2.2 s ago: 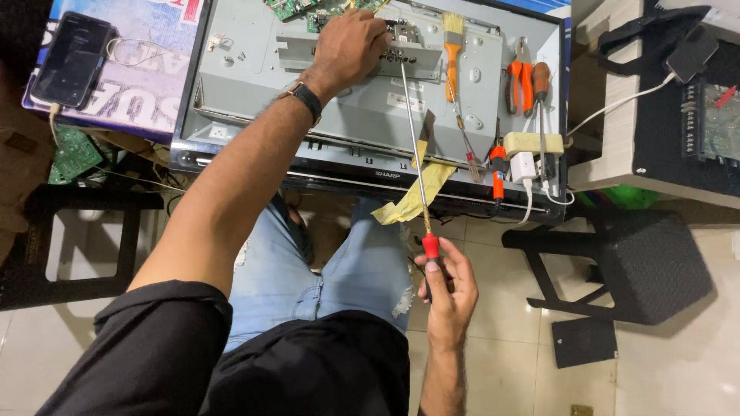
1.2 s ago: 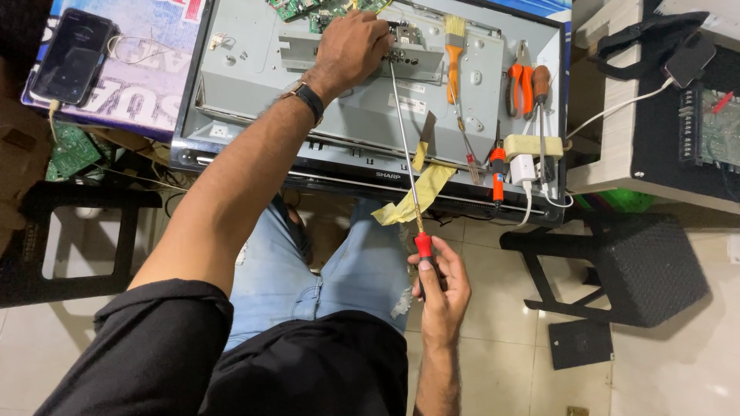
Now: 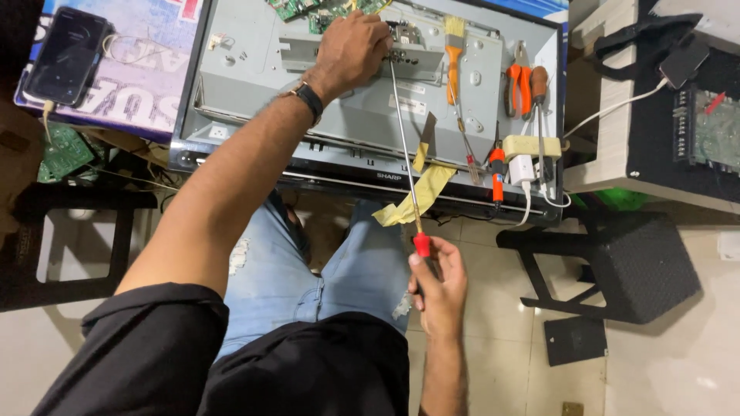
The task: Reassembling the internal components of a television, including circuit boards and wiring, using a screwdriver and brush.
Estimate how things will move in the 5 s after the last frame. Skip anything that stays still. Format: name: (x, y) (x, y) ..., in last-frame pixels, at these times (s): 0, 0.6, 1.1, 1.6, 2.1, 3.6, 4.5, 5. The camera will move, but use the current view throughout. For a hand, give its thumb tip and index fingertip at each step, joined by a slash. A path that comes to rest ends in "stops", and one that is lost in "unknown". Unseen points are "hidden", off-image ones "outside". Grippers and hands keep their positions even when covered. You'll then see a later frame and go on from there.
long screwdriver with red and black handle: (413, 185) (395, 186) (395, 191) (413, 242) (386, 233) (393, 224) stops
left hand: (389, 36)/(382, 45) (386, 37)/(382, 46) (388, 35)/(381, 45) (350, 70)/(362, 63) (310, 154)/(320, 136) (307, 150)/(315, 139) stops
right hand: (416, 258)/(428, 241) (396, 249)/(393, 236) (406, 242)/(385, 233) (388, 300)/(391, 313) (381, 290)/(389, 306) (384, 280)/(390, 297) stops

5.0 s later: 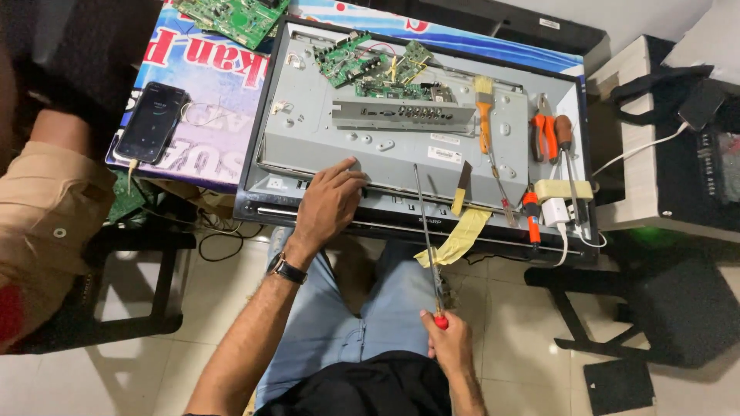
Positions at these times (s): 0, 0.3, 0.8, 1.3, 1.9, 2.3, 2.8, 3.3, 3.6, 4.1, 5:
left hand: (357, 194)/(365, 184) (358, 194)/(366, 183) (358, 194)/(367, 183) (358, 194)/(366, 186) (358, 194)/(366, 185) (358, 193)/(366, 184) (358, 193)/(365, 185) (359, 196)/(365, 186) (358, 195)/(366, 186) (357, 194)/(364, 182) (351, 191)/(354, 165)

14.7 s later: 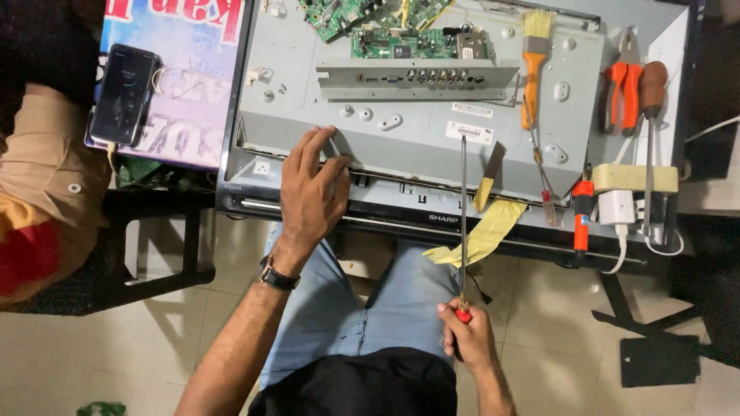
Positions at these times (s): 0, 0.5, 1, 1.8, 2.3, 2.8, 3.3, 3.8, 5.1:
long screwdriver with red and black handle: (464, 245) (461, 240) (466, 238) hidden hidden hidden (641, 340) (623, 325) outside
left hand: (345, 173)/(349, 160) (352, 172)/(349, 166) (355, 172)/(348, 168) (360, 171)/(353, 167) (353, 174)/(347, 170) (354, 178)/(351, 172) (322, 151)/(322, 143) (239, 98)/(239, 90) (300, 161)/(293, 158)

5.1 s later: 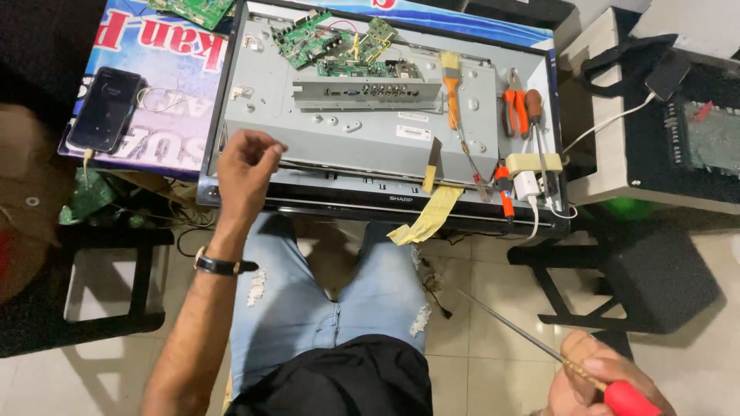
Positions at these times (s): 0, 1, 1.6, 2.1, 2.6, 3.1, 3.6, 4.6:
long screwdriver with red and black handle: (564, 361) (443, 305) (450, 285) (447, 281) (443, 277) (441, 273) (406, 276) (330, 299)
left hand: (279, 148)/(274, 145) (273, 172)/(278, 159) (277, 177)/(284, 161) (279, 180)/(288, 164) (284, 180)/(293, 167) (284, 182)/(292, 170) (267, 178)/(276, 165) (241, 173)/(252, 163)
right hand: (610, 391)/(588, 371) (522, 356)/(496, 338) (529, 341)/(502, 322) (526, 336)/(500, 315) (521, 330)/(496, 310) (513, 320)/(491, 294) (448, 335)/(438, 305) (357, 373)/(332, 329)

